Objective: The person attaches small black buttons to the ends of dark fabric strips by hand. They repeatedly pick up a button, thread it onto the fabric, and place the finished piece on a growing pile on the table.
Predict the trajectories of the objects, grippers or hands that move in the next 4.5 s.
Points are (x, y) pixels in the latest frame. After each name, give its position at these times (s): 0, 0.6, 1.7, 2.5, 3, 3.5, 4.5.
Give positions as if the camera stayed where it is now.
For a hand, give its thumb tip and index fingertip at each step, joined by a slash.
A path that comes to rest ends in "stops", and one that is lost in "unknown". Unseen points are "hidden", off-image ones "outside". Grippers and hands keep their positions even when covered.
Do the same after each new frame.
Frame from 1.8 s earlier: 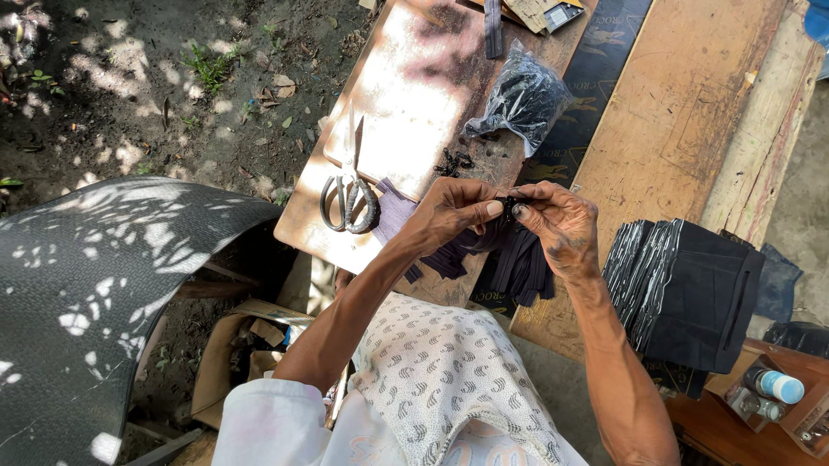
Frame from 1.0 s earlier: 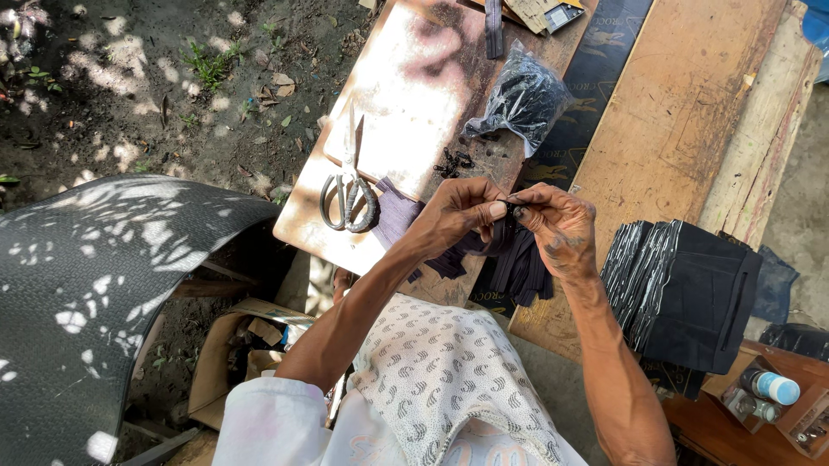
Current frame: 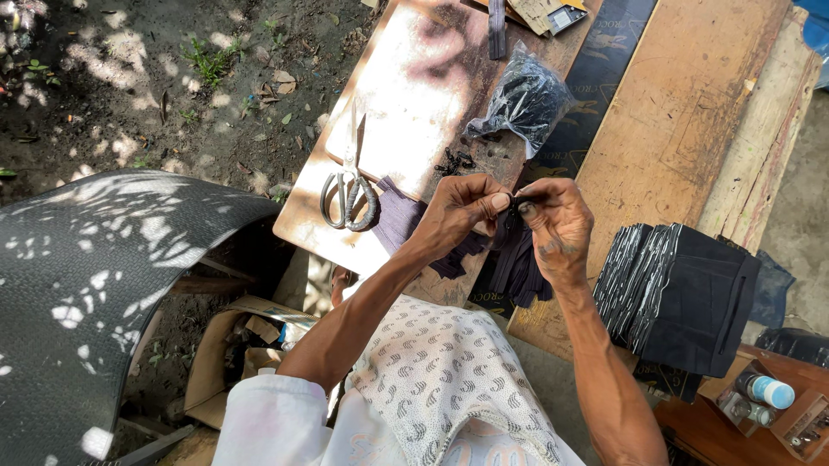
dark zipper strip: hidden hidden (481, 243) (516, 213) (505, 217) (501, 218) (445, 200)
left hand: (504, 200)/(504, 207) (505, 189)/(488, 208) (498, 194)/(497, 191) (498, 206)/(508, 188) (503, 200)/(498, 173) (497, 203)/(495, 188) (448, 191)/(442, 200)
right hand: (523, 207)/(530, 197) (517, 202)/(514, 202) (487, 256)/(495, 247) (540, 202)/(544, 180) (518, 213)/(522, 202) (513, 205)/(513, 202) (501, 142)/(499, 136)

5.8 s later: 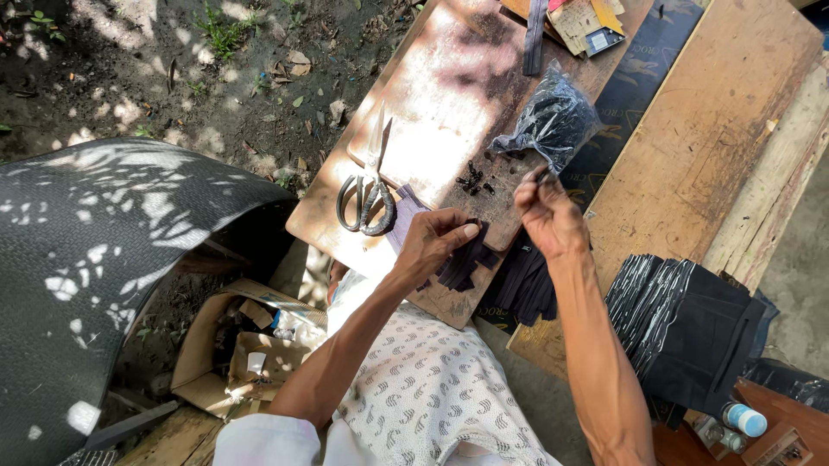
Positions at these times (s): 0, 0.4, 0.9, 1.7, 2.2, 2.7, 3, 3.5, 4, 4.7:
dark zipper strip: (466, 251) (496, 265) (502, 277) (513, 267) (520, 268) (519, 276) (519, 276) (521, 279) (521, 286) (521, 286)
small black zipper slider: (539, 179) (522, 234) (528, 250) (529, 243) (534, 263) (533, 267) (533, 266) (538, 262) stops
left hand: (476, 227)/(476, 231) (508, 242)/(507, 245) (518, 254)/(508, 264) (520, 241)/(507, 253) (522, 260)/(501, 263) (524, 265)/(505, 270) (526, 265)/(507, 268) (527, 264)/(518, 268) (528, 264)/(521, 267) (528, 263)/(524, 263)
right hand: (545, 178)/(541, 169) (533, 237)/(534, 225) (538, 255)/(538, 242) (534, 252)/(546, 225) (544, 275)/(556, 228) (542, 278)/(551, 233) (541, 275)/(550, 230) (545, 269)/(552, 250) stops

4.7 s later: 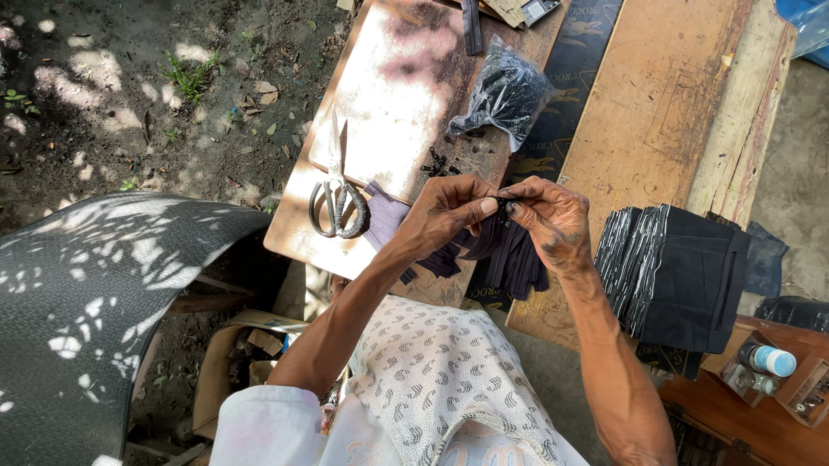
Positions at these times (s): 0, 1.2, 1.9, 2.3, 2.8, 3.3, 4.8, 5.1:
dark zipper strip: (492, 230) (503, 219) (491, 212) (514, 223) hidden hidden hidden hidden
dark zipper strip: hidden hidden hidden hidden (451, 259) (490, 218) (484, 223) (454, 240)
left hand: (492, 205)/(491, 209) (498, 194)/(499, 196) (485, 171)/(475, 195) (477, 176)/(480, 174) (487, 191)/(485, 189) (486, 229)/(494, 210) (484, 196)/(483, 197) (459, 224)/(459, 220)
right hand: (512, 210)/(513, 194) (525, 200)/(538, 185) (509, 195)/(508, 201) (514, 232)/(535, 201) (457, 276)/(463, 269) (497, 226)/(500, 213) (507, 198)/(494, 195) (470, 206)/(461, 204)

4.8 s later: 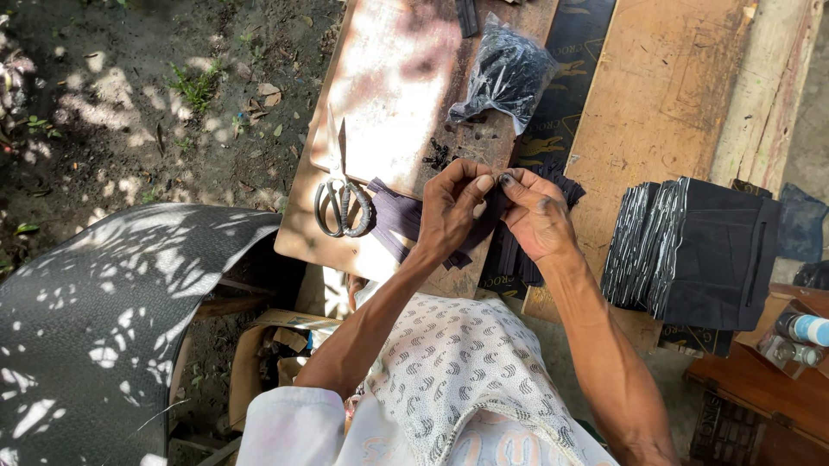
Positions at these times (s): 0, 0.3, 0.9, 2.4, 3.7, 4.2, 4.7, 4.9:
dark zipper strip: (492, 207) (464, 226) (407, 156) (442, 108) (435, 104) stops
clear plastic bag of black sliders: (509, 76) (509, 76) (509, 76) (516, 58) (523, 46) (528, 40) (527, 30) (531, 28)
left hand: (489, 180)/(489, 180) (467, 210)/(467, 206) (408, 155)/(404, 154) (446, 96)/(439, 100) (437, 93)/(429, 99) (436, 87)/(426, 97) (435, 89)/(418, 104) (433, 88)/(426, 98)
right hand: (514, 179)/(501, 177) (479, 189)/(469, 187) (429, 130)/(428, 116) (492, 94)/(479, 80) (482, 71)/(477, 66) (500, 74)/(475, 75) (491, 71)/(489, 53) (487, 63)/(481, 57)

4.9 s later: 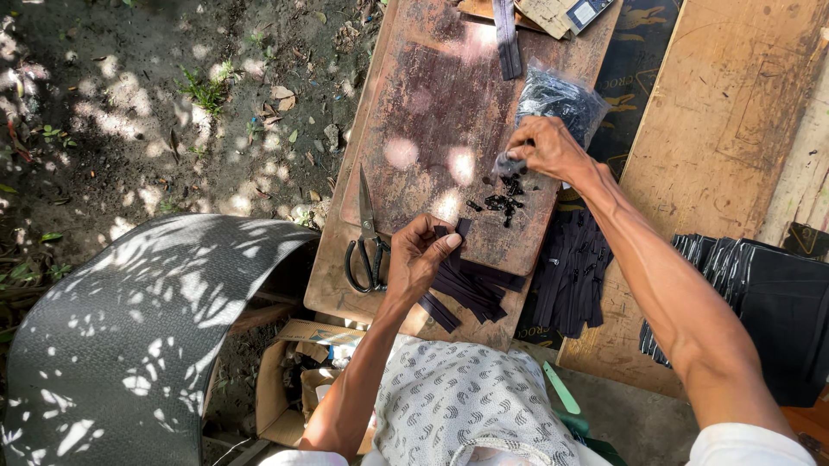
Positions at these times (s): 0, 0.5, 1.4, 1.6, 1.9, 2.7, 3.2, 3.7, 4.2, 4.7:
dark zipper strip: (459, 243) (463, 244) (440, 290) (441, 308) (441, 327) (491, 363) (519, 358) (523, 362) (523, 355) (526, 341)
small black zipper slider: hidden hidden hidden hidden (487, 218) (536, 297) (548, 330) (548, 337) (541, 333) (535, 328)
clear plastic bag of black sliders: (558, 113) (559, 110) (543, 161) stops
left hand: (460, 235)/(452, 236) (461, 237)/(451, 240) (435, 278)/(434, 279) (437, 303)/(432, 307) (440, 311)/(435, 314) (502, 345)/(494, 348) (535, 337)/(521, 346) (539, 345)/(532, 344) (534, 332)/(524, 339) (524, 320)/(517, 326)
right hand: (512, 156)/(506, 150) (520, 145)/(515, 138) (489, 211)/(483, 212) (480, 200)/(481, 211) (496, 215)/(487, 218) (540, 297)/(537, 287) (561, 331)/(560, 321) (556, 339)/(556, 332) (548, 338)/(549, 327) (542, 343)/(549, 309)

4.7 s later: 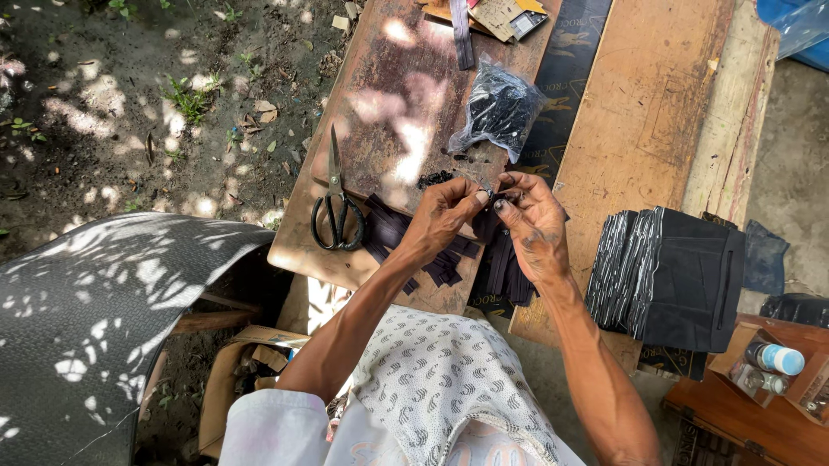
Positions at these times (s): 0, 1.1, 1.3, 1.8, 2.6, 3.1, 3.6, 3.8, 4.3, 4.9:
dark zipper strip: (486, 217) (489, 231) (489, 230) (490, 231) (490, 234) (492, 235) (493, 235) (491, 235) (494, 227) (504, 223)
small black zipper slider: (494, 197) (500, 219) (500, 219) (504, 209) (502, 211) (503, 212) (504, 208) (502, 209) (501, 207) (490, 212)
left hand: (483, 194)/(478, 210) (492, 216)/(478, 227) (492, 214)/(478, 226) (492, 206)/(479, 220) (491, 211)/(488, 218) (493, 211)/(493, 215) (493, 209)/(495, 212) (491, 209)/(492, 212) (489, 207)/(488, 212) (486, 194)/(476, 209)
right hand: (501, 207)/(506, 179) (509, 226)/(513, 187) (505, 227)/(504, 209) (510, 216)/(509, 202) (510, 216)/(508, 200) (510, 216)/(510, 203) (508, 212)/(515, 205) (506, 213)/(510, 207) (503, 209)/(507, 205) (492, 218)/(498, 207)

